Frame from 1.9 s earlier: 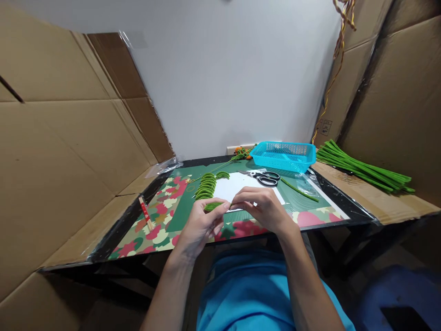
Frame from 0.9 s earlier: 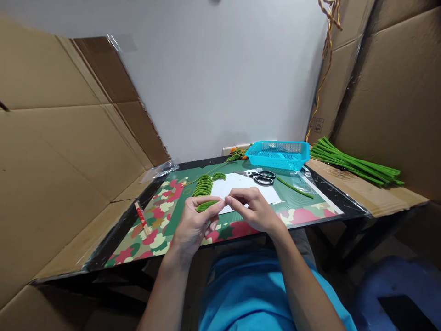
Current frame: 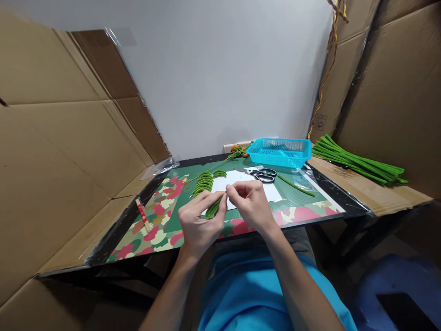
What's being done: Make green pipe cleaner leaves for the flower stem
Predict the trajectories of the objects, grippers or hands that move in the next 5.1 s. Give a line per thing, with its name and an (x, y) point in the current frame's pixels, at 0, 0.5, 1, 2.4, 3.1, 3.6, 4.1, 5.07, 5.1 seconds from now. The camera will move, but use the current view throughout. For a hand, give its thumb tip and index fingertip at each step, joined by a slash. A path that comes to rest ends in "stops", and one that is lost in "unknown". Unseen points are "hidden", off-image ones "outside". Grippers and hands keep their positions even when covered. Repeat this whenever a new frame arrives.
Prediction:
green pipe cleaner leaf: (214, 209) (225, 198) (224, 205) (232, 188) (238, 187) (239, 195) (239, 191) (234, 197) (230, 199)
left hand: (229, 197)/(230, 197) (234, 184)/(233, 197) (241, 197)/(238, 202) (237, 196)/(238, 202) (240, 198)/(239, 210) (247, 203)/(239, 214) (242, 198)/(236, 214) (235, 194)/(238, 203) (235, 194)/(236, 204)
right hand: (224, 186)/(233, 205) (237, 186)/(236, 196) (237, 188)/(243, 202) (243, 178)/(244, 189) (240, 184)/(236, 183) (234, 188)/(239, 188) (233, 193)/(235, 185) (237, 201)/(233, 195) (236, 201)/(234, 195)

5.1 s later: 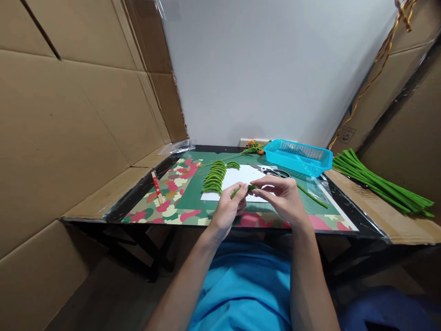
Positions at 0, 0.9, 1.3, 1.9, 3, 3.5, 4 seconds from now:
left hand: (252, 184)/(249, 195) (251, 189)/(255, 187) (247, 183)/(255, 193) (253, 192)/(254, 200) (258, 187)/(253, 200) (255, 191)/(255, 196) (256, 184)/(255, 189)
right hand: (253, 191)/(250, 185) (255, 188)/(255, 194) (258, 185)/(257, 192) (257, 189)/(256, 195) (256, 186)/(257, 194) (255, 183)/(259, 196) (259, 181)/(257, 189)

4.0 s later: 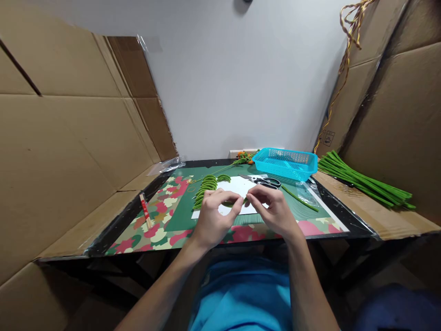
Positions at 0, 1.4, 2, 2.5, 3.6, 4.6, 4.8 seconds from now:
green pipe cleaner leaf: (234, 202) hidden (243, 203) (247, 203) (243, 196) (250, 209) (254, 205)
left hand: (244, 198)/(244, 203) (245, 202)/(254, 202) (248, 194)/(246, 205) (250, 208)/(250, 214) (249, 196)/(242, 207) (250, 207)/(253, 220) (251, 215)/(254, 217)
right hand: (247, 196)/(246, 204) (247, 190)/(252, 204) (251, 191)/(248, 197) (252, 194)/(252, 206) (247, 194)/(244, 202) (256, 192)/(257, 202) (260, 187)/(262, 199)

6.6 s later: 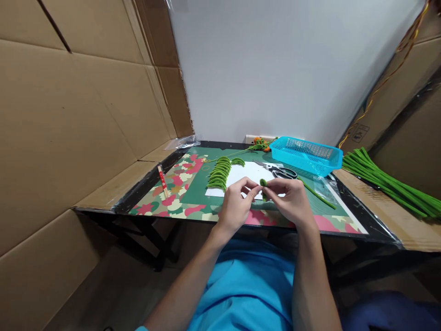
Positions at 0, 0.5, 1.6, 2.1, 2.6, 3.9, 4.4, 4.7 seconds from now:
green pipe cleaner leaf: (263, 187) (261, 192) (259, 190) (257, 188) (257, 180) (255, 182) stops
left hand: (263, 185)/(261, 190) (262, 188)/(258, 190) (257, 188)/(256, 190) (259, 188)/(262, 189) (256, 183)/(255, 183) (262, 185)/(259, 179) (262, 189)/(259, 183) (260, 184)/(259, 185)
right hand: (262, 188)/(261, 192) (261, 192)/(256, 196) (260, 190)/(257, 194) (261, 189)/(258, 190) (262, 182)/(263, 184) (263, 182)/(261, 182) (265, 183)/(263, 182) (266, 181)/(260, 188)

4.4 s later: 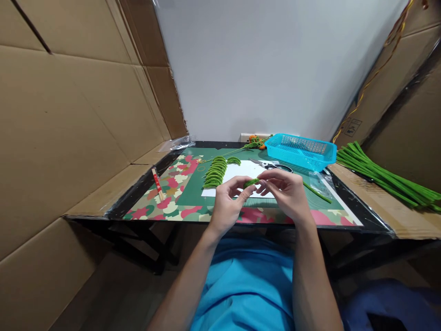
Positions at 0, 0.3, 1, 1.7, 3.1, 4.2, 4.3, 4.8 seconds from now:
green pipe cleaner leaf: (252, 182) (250, 183) (240, 180) (244, 183) (240, 183) (243, 181) (244, 181) (248, 178)
left hand: (258, 187)/(254, 182) (255, 183)/(255, 184) (250, 179)/(249, 185) (255, 183)/(253, 186) (252, 183)/(249, 184) (255, 184)/(249, 181) (254, 183)/(247, 178) (246, 179)/(244, 181)
right hand: (260, 182)/(258, 180) (261, 179)/(256, 187) (251, 190)/(251, 186) (256, 187)/(254, 190) (253, 183)/(253, 187) (255, 181)/(259, 190) (255, 180)/(259, 189) (259, 179)/(259, 184)

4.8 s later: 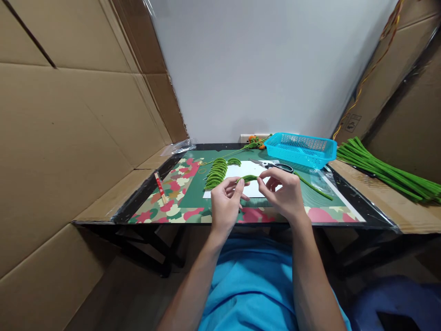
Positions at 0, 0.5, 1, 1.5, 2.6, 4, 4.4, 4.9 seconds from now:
green pipe cleaner leaf: (248, 178) (251, 178) (252, 183) (256, 181) (260, 182) (250, 178) (250, 177) (236, 163)
left hand: (246, 179)/(244, 181) (251, 182)/(251, 183) (253, 186)/(256, 195) (254, 185)/(257, 196) (258, 190)/(254, 199) (247, 182)/(248, 183) (252, 180)/(255, 177) (232, 161)/(234, 163)
right hand: (258, 179)/(259, 184) (252, 178)/(251, 177) (252, 184)/(253, 188) (253, 183)/(248, 178) (251, 184)/(250, 172) (258, 179)/(257, 177) (257, 178)/(255, 176) (260, 179)/(255, 183)

